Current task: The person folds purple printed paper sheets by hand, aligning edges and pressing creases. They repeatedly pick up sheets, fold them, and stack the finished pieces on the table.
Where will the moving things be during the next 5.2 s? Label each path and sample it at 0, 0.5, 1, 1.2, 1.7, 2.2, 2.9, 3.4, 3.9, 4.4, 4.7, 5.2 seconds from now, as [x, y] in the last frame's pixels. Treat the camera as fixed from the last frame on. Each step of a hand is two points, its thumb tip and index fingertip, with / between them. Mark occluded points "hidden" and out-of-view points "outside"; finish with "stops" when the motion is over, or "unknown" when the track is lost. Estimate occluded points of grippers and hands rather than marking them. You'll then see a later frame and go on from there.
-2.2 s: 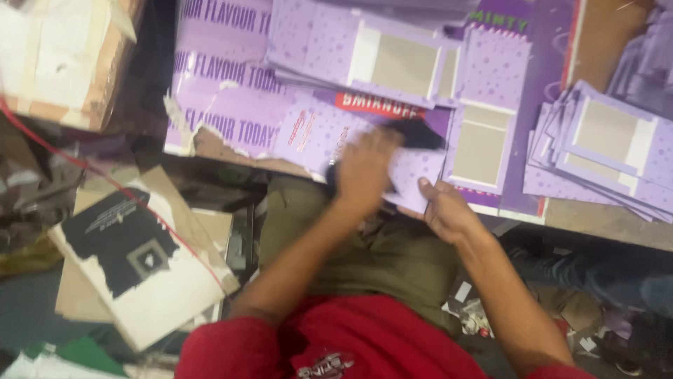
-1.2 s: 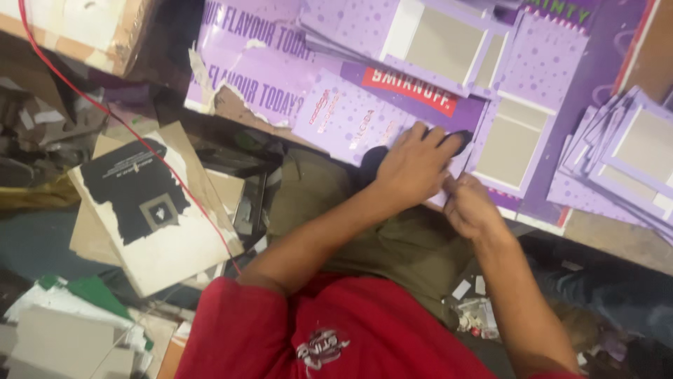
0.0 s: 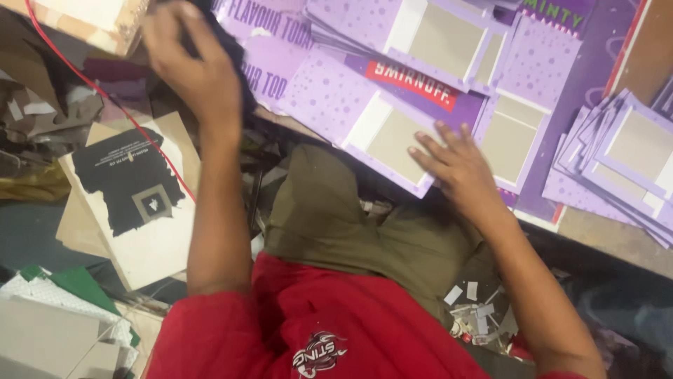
black cloth: [219, 53] [280, 72] [243, 53] [243, 53] [243, 53] [243, 53] [243, 53] [243, 53] [243, 53] [242, 21] [236, 41] [373, 108]
purple printed sheet: [363, 121] [367, 131] [360, 121] [370, 137] [365, 126] [364, 129] [387, 2] [390, 11] stops
purple printed sheet: [526, 105] [526, 105] [526, 105] [526, 105] [526, 105] [526, 105] [526, 105] [538, 99] [549, 109] [485, 151] [395, 119] [382, 107]
left hand: [209, 13]/[212, 19] [293, 69]/[285, 58] [337, 91]/[302, 55] [375, 121]/[367, 93] [309, 96]/[296, 83] [307, 90]/[295, 83] outside outside [320, 5]/outside [288, 46]/[257, 7] [246, 29]/[221, 4] [379, 139]/[389, 108]
right hand: [443, 169]/[414, 147] [438, 180]/[408, 154] [368, 177]/[360, 127] [368, 181]/[360, 130] [346, 164]/[342, 109] [346, 163]/[339, 109] [475, 123]/[530, 90] [473, 141]/[536, 109] [541, 136]/[571, 111] [527, 209]/[520, 171] [435, 140]/[439, 110] [374, 175]/[392, 132]

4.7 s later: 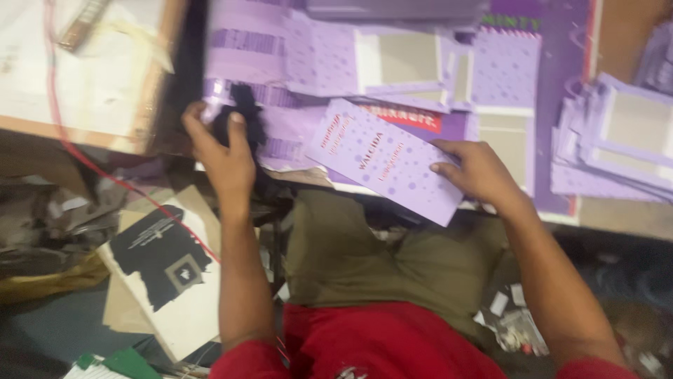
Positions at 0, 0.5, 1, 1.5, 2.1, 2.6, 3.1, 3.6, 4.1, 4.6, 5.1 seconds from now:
black cloth: [238, 124] [368, 151] [384, 162] [384, 168] [321, 148] [293, 152] [405, 166] [311, 146] [279, 153] [229, 125] [230, 143]
purple printed sheet: [387, 161] [370, 154] [365, 163] [368, 168] [302, 165] [333, 170] [331, 163] [336, 172] [334, 180] [325, 174] [344, 222]
left hand: [244, 116]/[220, 102] [379, 179]/[381, 150] [393, 168]/[391, 144] [408, 173]/[400, 161] [336, 160]/[332, 139] [311, 170]/[301, 135] [426, 182]/[418, 155] [334, 152]/[322, 136] [288, 164]/[279, 148] [257, 133]/[235, 121] [246, 144]/[232, 135]
right hand: [431, 169]/[429, 140] [382, 212]/[390, 170] [388, 208]/[410, 145] [388, 196]/[405, 148] [382, 198]/[393, 151] [381, 200]/[394, 153] [402, 210]/[427, 154] [392, 213]/[428, 151] [390, 215]/[416, 153] [396, 215]/[395, 133] [452, 225]/[418, 209]

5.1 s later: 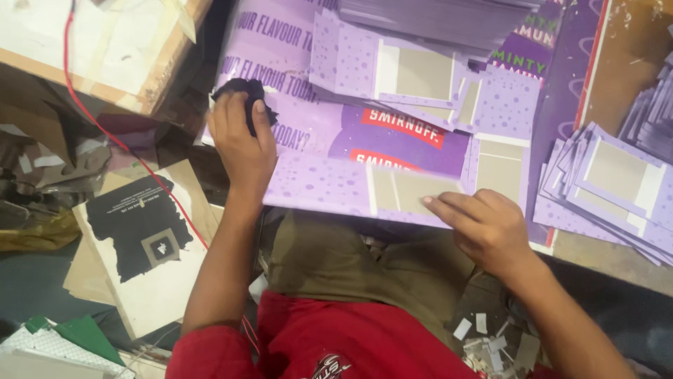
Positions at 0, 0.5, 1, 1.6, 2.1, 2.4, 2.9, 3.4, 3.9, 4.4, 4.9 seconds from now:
purple printed sheet: [363, 189] [378, 149] [398, 152] [393, 162] [387, 156] [376, 153] [374, 149] [436, 72] [404, 60] [397, 56] [397, 56]
purple printed sheet: [505, 142] [505, 142] [505, 142] [505, 142] [505, 142] [505, 142] [505, 142] [505, 142] [505, 142] [518, 140] [529, 143]
left hand: [263, 103]/[250, 92] [329, 135]/[322, 113] [392, 153]/[388, 141] [370, 151]/[368, 129] [345, 151]/[340, 132] [315, 139]/[313, 129] [327, 143]/[326, 128] [383, 68]/[363, 20] [344, 48]/[332, 11] [321, 59]/[288, 49] [313, 60]/[283, 55]
right hand: [456, 216]/[428, 195] [387, 220]/[385, 175] [382, 194]/[377, 163] [383, 185]/[379, 156] [357, 188]/[349, 152] [354, 187]/[344, 149] [375, 205]/[378, 137] [456, 138]/[488, 74] [460, 126]/[500, 71] [485, 159]/[546, 131] [509, 143]/[550, 118]

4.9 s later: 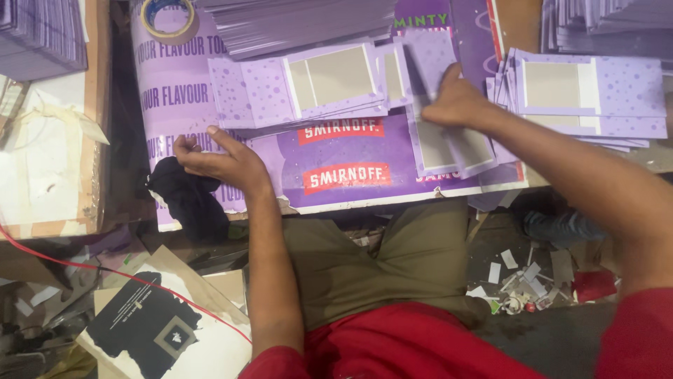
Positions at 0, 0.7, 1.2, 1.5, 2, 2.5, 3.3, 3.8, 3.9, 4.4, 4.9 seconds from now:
black cloth: [189, 198] [188, 169] [339, 177] [284, 170] [293, 171] [329, 191] [273, 174] [349, 166] [354, 164] [238, 173] [350, 176]
purple printed sheet: [447, 105] [349, 184] [323, 181] [329, 180] [331, 180] [327, 190] [298, 188] [313, 170] [315, 171] stops
left hand: [211, 130]/[182, 137] [216, 162]/[177, 157] [333, 187]/[329, 163] [284, 175]/[280, 153] [306, 185]/[297, 162] [337, 198]/[330, 180] [282, 185]/[267, 170] [368, 158]/[359, 130] [377, 157]/[368, 131] [256, 180]/[244, 169] [386, 158]/[386, 147]
right hand: [430, 113]/[458, 73] [349, 235]/[327, 193] [378, 222]/[357, 178] [378, 221]/[357, 173] [381, 218]/[361, 175] [380, 223]/[351, 177] [333, 179]/[322, 146] [373, 187]/[359, 120] [376, 186]/[362, 117] [375, 202]/[362, 130] [386, 193]/[376, 120]

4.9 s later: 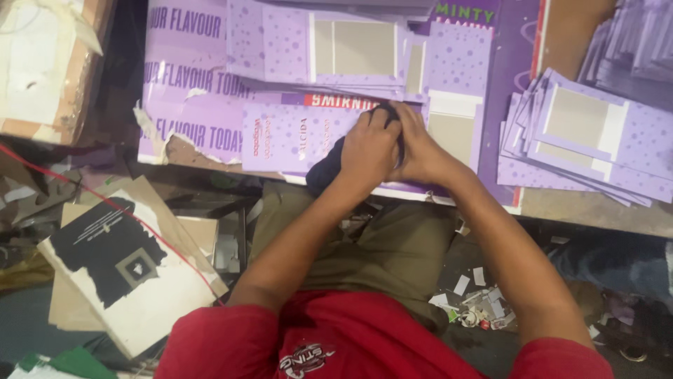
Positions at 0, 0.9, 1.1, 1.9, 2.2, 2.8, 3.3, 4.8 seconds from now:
black cloth: [352, 151] [201, 134] [227, 111] [317, 148] [230, 107] [177, 100] [173, 123] [173, 123]
purple printed sheet: [321, 139] [324, 131] [323, 122] [305, 126] [305, 127] [306, 129] [322, 135] [323, 138]
left hand: [395, 140]/[398, 130] [227, 149]/[222, 136] [244, 131]/[235, 113] [370, 172]/[372, 165] [246, 116]/[241, 105] [201, 102]/[185, 95] [209, 112]/[188, 102] [287, 134]/[277, 113]
right hand: [383, 176]/[395, 99] [385, 176]/[382, 110] [382, 174]/[389, 110] [382, 180]/[396, 104] [379, 182]/[399, 105] [376, 173]/[381, 98] [410, 181]/[398, 171] [322, 180]/[311, 133]

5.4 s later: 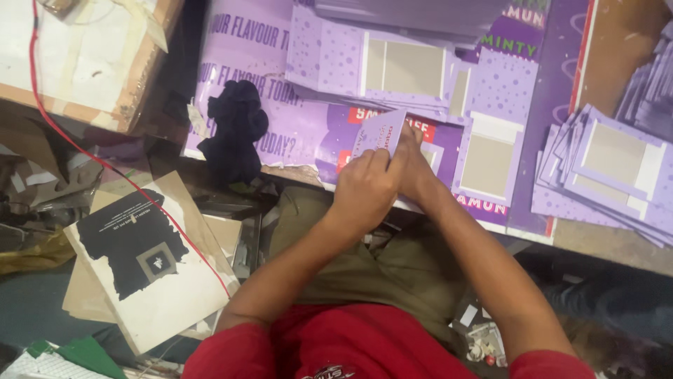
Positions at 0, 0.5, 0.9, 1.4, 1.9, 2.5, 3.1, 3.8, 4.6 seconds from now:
black cloth: [236, 132] [236, 132] [236, 132] [236, 132] [236, 132] [236, 132] [236, 132] [220, 92] [285, 122]
purple printed sheet: [384, 147] [351, 147] [347, 149] [351, 151] [355, 65] [385, 61] stops
purple printed sheet: [497, 124] [497, 124] [497, 124] [497, 124] [497, 124] [501, 117] [552, 137] [380, 159] [359, 159]
left hand: [383, 164]/[385, 153] [306, 144]/[286, 130] [302, 140]/[291, 134] [304, 143]/[302, 135] [300, 62]/[277, 42] [298, 85]/[268, 68] [303, 95]/[272, 75] [234, 95]/[214, 68] [306, 145]/[297, 113]
right hand: [366, 166]/[363, 142] [339, 182]/[329, 143] [333, 184]/[326, 141] [335, 190]/[328, 139] [389, 120]/[386, 51] [447, 168]/[505, 134] [546, 190]/[558, 175] [440, 159]/[443, 150] [427, 151]/[421, 140]

